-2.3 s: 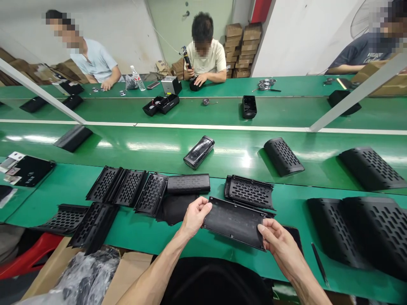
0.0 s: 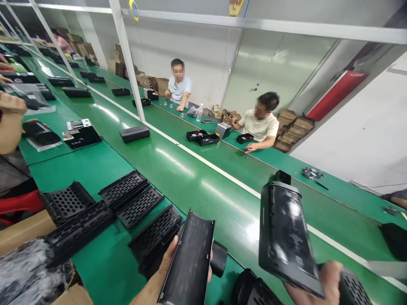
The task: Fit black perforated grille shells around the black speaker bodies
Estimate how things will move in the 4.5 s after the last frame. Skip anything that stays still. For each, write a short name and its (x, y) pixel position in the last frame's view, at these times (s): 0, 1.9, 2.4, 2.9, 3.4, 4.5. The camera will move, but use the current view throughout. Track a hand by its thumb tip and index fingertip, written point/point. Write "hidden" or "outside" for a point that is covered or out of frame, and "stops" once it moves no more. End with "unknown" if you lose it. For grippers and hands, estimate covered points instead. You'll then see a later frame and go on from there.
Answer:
cloth-lined black grille shell: (189, 261) (191, 297) (191, 297) hidden hidden outside
black speaker body: (286, 235) hidden outside outside outside outside
left hand: (177, 233)/(211, 245) outside/(237, 220) (229, 304)/(240, 241) (220, 294)/(239, 271) outside/(245, 279) outside

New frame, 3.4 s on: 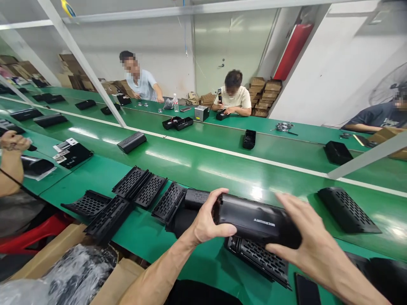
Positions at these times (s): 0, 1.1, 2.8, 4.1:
black speaker body: (256, 222) (253, 260) hidden hidden
left hand: (237, 231)/(228, 190) (226, 221)/(226, 224) (206, 231)/(206, 236) (246, 239)/(238, 242)
right hand: (269, 239)/(275, 196) (286, 257)/(280, 243) (254, 225)/(253, 224) (288, 261)/(287, 266)

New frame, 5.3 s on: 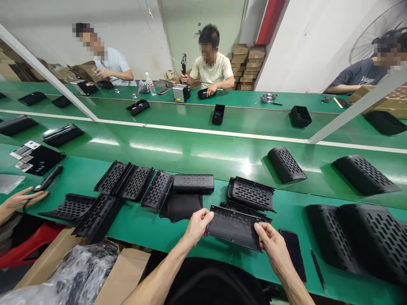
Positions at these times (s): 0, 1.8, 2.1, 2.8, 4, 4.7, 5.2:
cloth-lined black grille shell: (234, 227) hidden hidden (252, 222) stops
stack of black grille shells: (99, 217) (105, 217) (113, 211) (91, 226) (185, 208) (176, 209) (162, 240)
black perforated grille shell: hidden hidden hidden hidden (202, 274) (220, 252) (213, 249)
left hand: (213, 213)/(209, 221) (75, 239)/(74, 241) (89, 228)/(88, 228) (70, 240)/(67, 247) (160, 211)/(159, 209) (162, 213)/(166, 212) (177, 230)/(181, 224)

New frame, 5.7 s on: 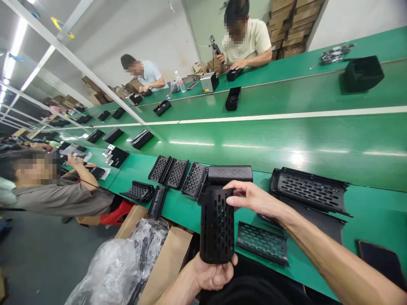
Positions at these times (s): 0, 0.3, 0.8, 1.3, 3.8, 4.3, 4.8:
stack of black grille shells: (218, 225) (220, 232) (221, 226) (228, 226) hidden (195, 183) (198, 180)
left hand: (224, 246)/(234, 258) (212, 247)/(216, 259) (197, 230)/(206, 225) (197, 230)/(202, 227) unknown
right hand: (228, 203)/(225, 196) (234, 207)/(236, 210) (242, 217)/(242, 216) (257, 222)/(253, 220) unknown

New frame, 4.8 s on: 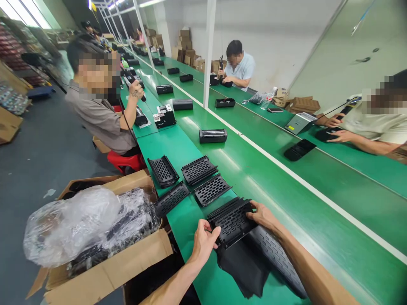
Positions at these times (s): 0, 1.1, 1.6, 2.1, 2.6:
black perforated grille shells: (172, 198) (172, 198) (172, 198) (171, 216) (200, 266)
left hand: (218, 226)/(209, 228) (204, 193)/(200, 199) (157, 207)/(156, 217) (146, 233)/(149, 229) (153, 290)/(164, 288)
right hand: (247, 213)/(244, 207) (222, 179)/(225, 177) unknown

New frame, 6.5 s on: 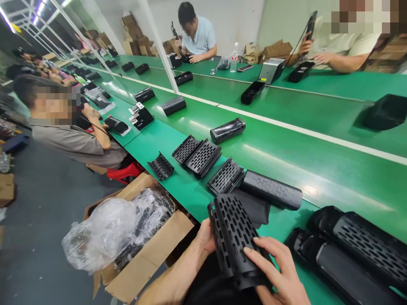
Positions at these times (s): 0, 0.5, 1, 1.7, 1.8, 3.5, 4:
black perforated grille shells: (237, 240) (242, 238) (246, 242) (252, 249) (249, 245) (246, 254) (229, 215)
black perforated grille shell: hidden hidden (302, 248) (288, 254) (302, 263) hidden hidden
left hand: (220, 214)/(231, 217) (233, 199)/(261, 218) (243, 203)/(260, 213) (257, 216)/(270, 218) (256, 213)/(270, 210) (248, 211)/(268, 226) unknown
right hand: (261, 273)/(245, 251) (265, 226)/(268, 204) (335, 236)/(325, 224) (313, 233)/(306, 226) (333, 244)/(322, 233) (266, 227)/(265, 211) (242, 210)/(236, 202)

